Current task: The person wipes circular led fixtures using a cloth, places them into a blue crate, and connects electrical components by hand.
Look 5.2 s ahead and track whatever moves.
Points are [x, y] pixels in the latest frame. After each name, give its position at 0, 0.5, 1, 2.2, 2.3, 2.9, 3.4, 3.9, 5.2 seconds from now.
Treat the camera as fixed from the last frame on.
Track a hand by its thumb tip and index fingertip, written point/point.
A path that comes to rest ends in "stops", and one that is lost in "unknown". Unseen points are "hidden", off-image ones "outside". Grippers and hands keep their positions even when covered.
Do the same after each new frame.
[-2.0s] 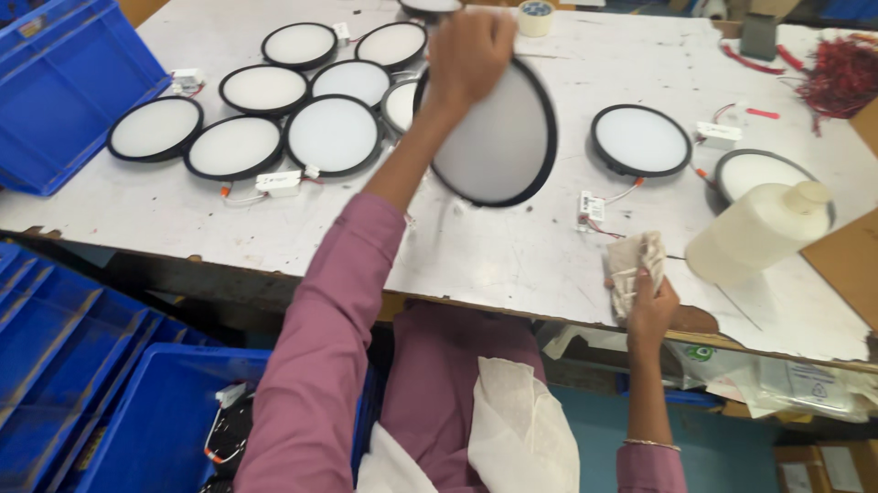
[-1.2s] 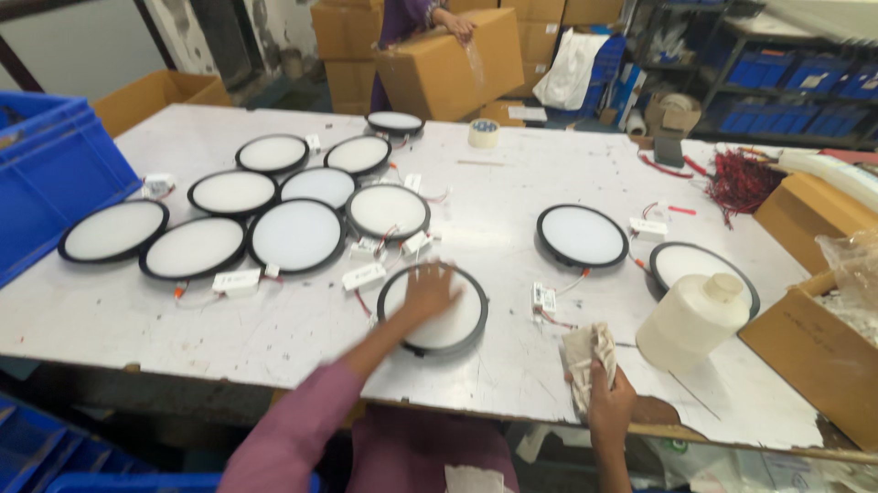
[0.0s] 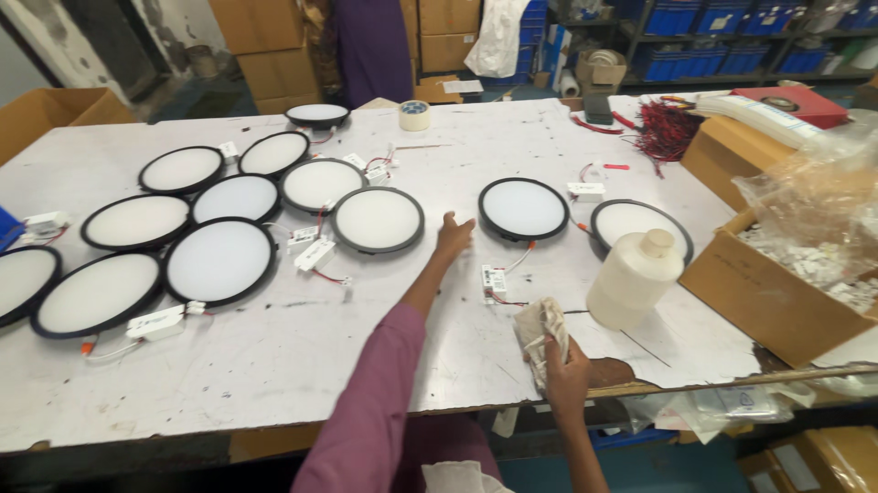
round LED fixture with bluish-white face: [523, 208] [523, 208] [528, 207] [400, 347] [399, 345] [391, 343] [387, 341] [386, 345] [398, 342]
off-white wiping cloth: [540, 338] [540, 336] [541, 329] [420, 367] [402, 374] [371, 309] [343, 302] [351, 405] [402, 375]
left hand: [473, 222]/[457, 217] [488, 231]/[489, 234] [510, 222]/[500, 235] [344, 317]/[371, 313] [345, 317]/[381, 313] [343, 319]/[374, 310] [324, 322]/[363, 306] [333, 319]/[371, 314] [355, 331]/[377, 317]
right hand: [549, 338]/[544, 334] [549, 338]/[543, 333] [549, 338]/[543, 339] [439, 363]/[441, 331] [421, 372]/[425, 334] [382, 303]/[387, 273] [352, 299]/[351, 271] [364, 415]/[351, 376] [410, 375]/[426, 337]

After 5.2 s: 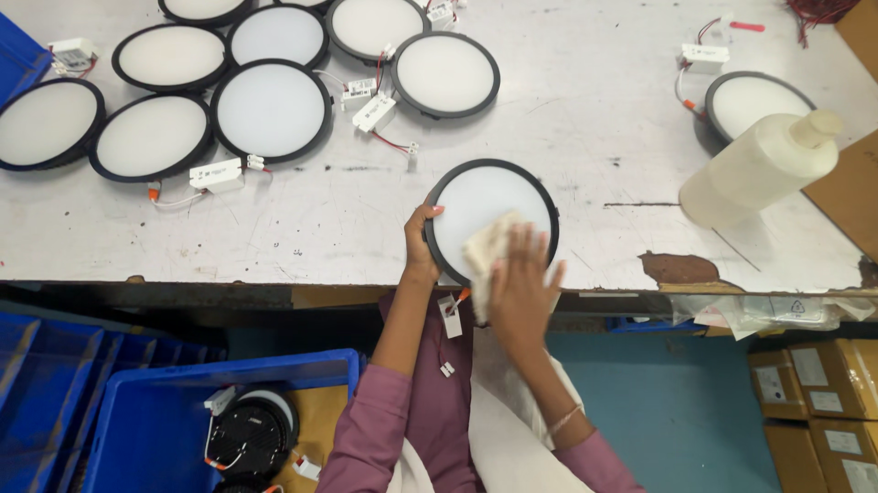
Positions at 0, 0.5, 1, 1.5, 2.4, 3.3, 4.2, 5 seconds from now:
round LED fixture with bluish-white face: [491, 223] [490, 218] [494, 224] [482, 209] [468, 203] stops
off-white wiping cloth: [488, 257] [490, 260] [428, 252] [491, 248] [409, 256] [421, 240] [497, 274] [525, 270]
left hand: [434, 210]/[453, 197] [433, 199]/[452, 186] [429, 198]/[457, 198] [422, 183]/[445, 175] [394, 179]/[428, 170] [408, 189]/[436, 185] [411, 192]/[437, 184] [407, 190]/[430, 180]
right hand: [498, 258]/[516, 221] [502, 262]/[517, 224] [440, 261]/[446, 221] [489, 243]/[507, 209] [417, 255]/[420, 220] [431, 237]/[436, 200] [505, 275]/[507, 255] [538, 277]/[532, 261]

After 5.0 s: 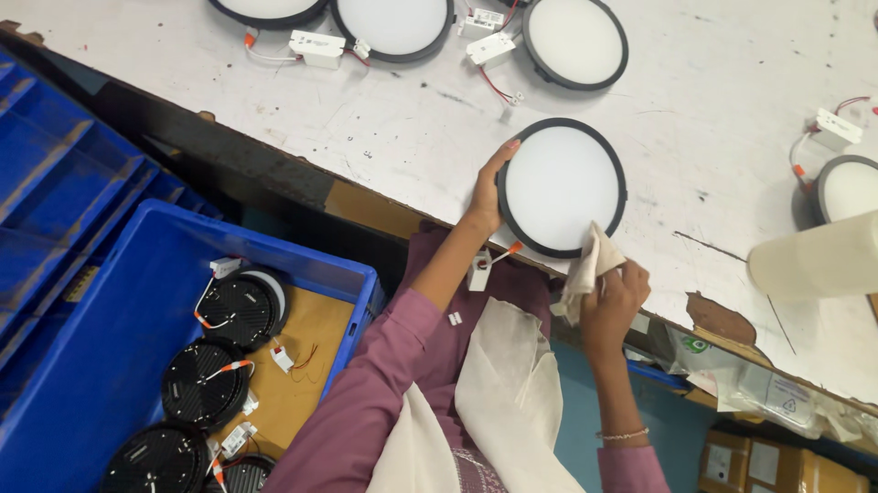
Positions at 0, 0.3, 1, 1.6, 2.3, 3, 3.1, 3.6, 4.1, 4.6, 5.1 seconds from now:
round LED fixture with bluish-white face: [561, 188] [564, 194] [553, 230] outside [473, 125] [530, 89] [532, 81] [522, 48] stops
off-white wiping cloth: [587, 270] [629, 273] [695, 242] [696, 245] [696, 241] [689, 237] [688, 237] [690, 237] [687, 241] outside outside
left hand: [512, 144]/[534, 144] [515, 147]/[535, 147] [496, 221]/[507, 154] outside [430, 128]/[415, 94] [534, 147]/[546, 109] [535, 140]/[547, 102] [523, 102]/[535, 64] [498, 186]/[495, 184] [501, 182]/[480, 205] [503, 189]/[487, 205]
right hand: [597, 282]/[598, 265] [648, 270]/[651, 253] [723, 241]/[708, 246] [725, 247]/[709, 249] [725, 240]/[710, 244] [721, 238]/[708, 241] [720, 238]/[705, 243] [722, 238]/[709, 243] [717, 247]/[704, 250] outside [862, 291]/[858, 289]

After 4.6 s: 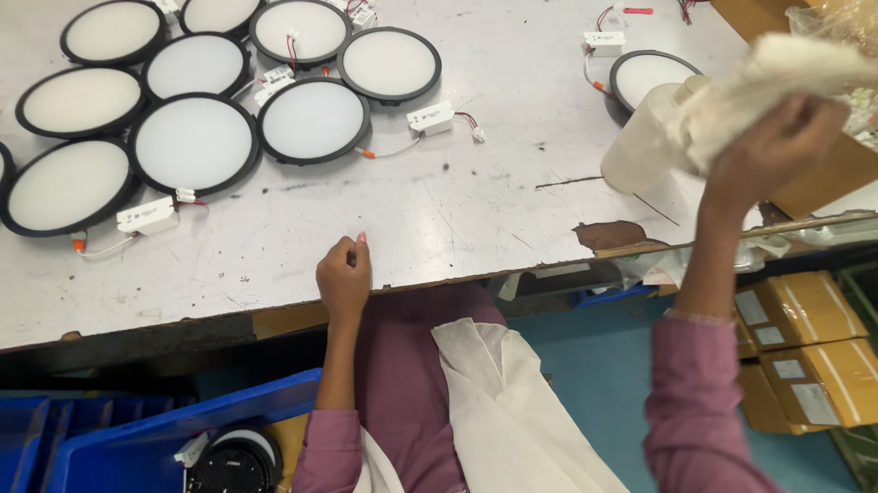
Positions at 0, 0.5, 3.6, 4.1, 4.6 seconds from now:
off-white wiping cloth: [761, 93] [706, 117] hidden hidden hidden
left hand: [362, 236]/[357, 265] [367, 241]/[363, 262] outside outside outside
right hand: [786, 99]/[786, 98] [659, 165]/[661, 163] unknown

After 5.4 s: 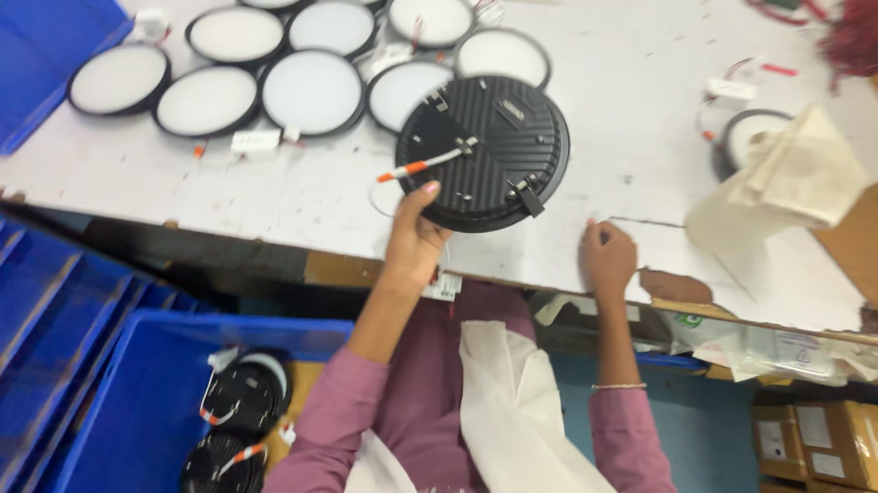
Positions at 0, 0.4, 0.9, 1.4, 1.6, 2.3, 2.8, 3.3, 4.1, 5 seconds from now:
round LED fixture with bluish-white face: [402, 95] [402, 95] [402, 95] [402, 95] [412, 105] [319, 72] [20, 61] [96, 161] [78, 121] [89, 112]
stacked pair of black-backed LED fixtures: [481, 151] [530, 174] [539, 167] stops
left hand: [430, 191]/[441, 177] [510, 186]/[500, 188] [529, 192]/[519, 195] [416, 149]/[414, 160] [410, 133]/[416, 141] [324, 104]/[338, 107] [71, 101]/[95, 109] [124, 177]/[142, 183] [102, 145]/[87, 177] [477, 258]/[469, 193]
right hand: [592, 220]/[591, 237] [614, 213]/[595, 228] [560, 230]/[587, 192] [560, 227]/[578, 187] [560, 227]/[578, 186] [558, 217]/[576, 180] [557, 224]/[576, 185] [556, 222]/[576, 183] [556, 224]/[578, 180] [574, 208]/[583, 186]

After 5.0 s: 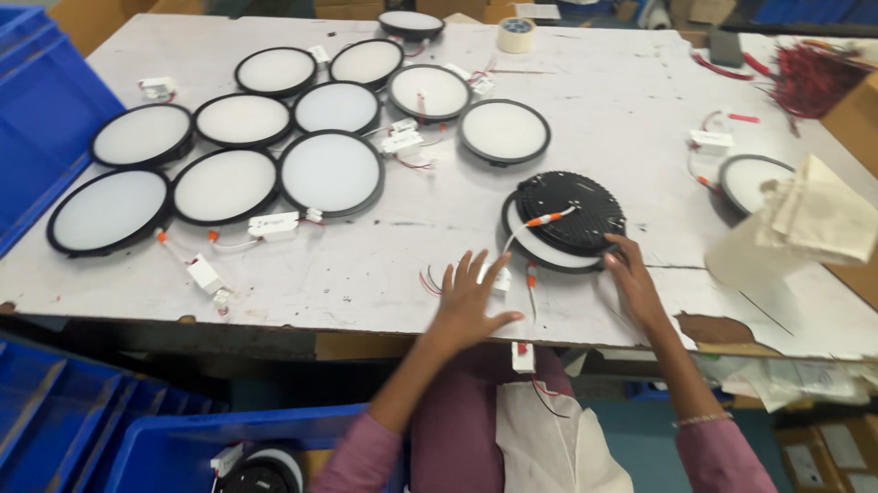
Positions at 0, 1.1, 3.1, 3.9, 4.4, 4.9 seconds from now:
stacked pair of black-backed LED fixtures: [564, 220] [476, 226] [492, 204] stops
left hand: [521, 320]/[505, 255] [502, 341]/[525, 298] unknown
right hand: [606, 259]/[608, 236] [514, 224]/[506, 207] outside outside [827, 296]/[835, 277] [562, 315]/[557, 298]

